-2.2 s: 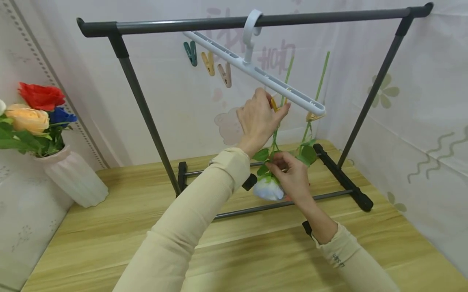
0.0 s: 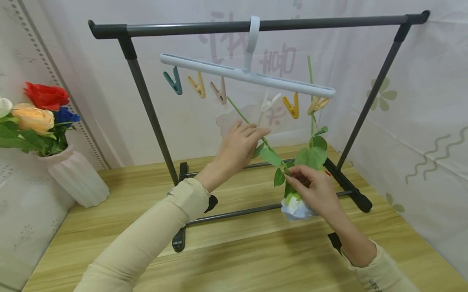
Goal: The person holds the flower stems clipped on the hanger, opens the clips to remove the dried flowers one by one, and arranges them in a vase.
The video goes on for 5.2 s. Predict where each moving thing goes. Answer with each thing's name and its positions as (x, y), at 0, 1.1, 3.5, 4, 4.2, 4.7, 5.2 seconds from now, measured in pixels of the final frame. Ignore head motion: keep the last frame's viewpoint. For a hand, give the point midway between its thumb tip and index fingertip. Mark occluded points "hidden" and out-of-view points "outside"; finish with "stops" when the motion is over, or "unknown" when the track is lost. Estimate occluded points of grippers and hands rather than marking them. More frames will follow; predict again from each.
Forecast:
pale blue rose with stem: (282, 165) (273, 168) hidden hidden hidden (13, 116) hidden
pink rose with stem: (313, 151) (313, 151) (296, 170) (296, 169) (296, 169) (297, 169) hidden
left hand: (258, 134) (223, 160) unknown
right hand: (283, 179) (337, 143) (293, 170) stops

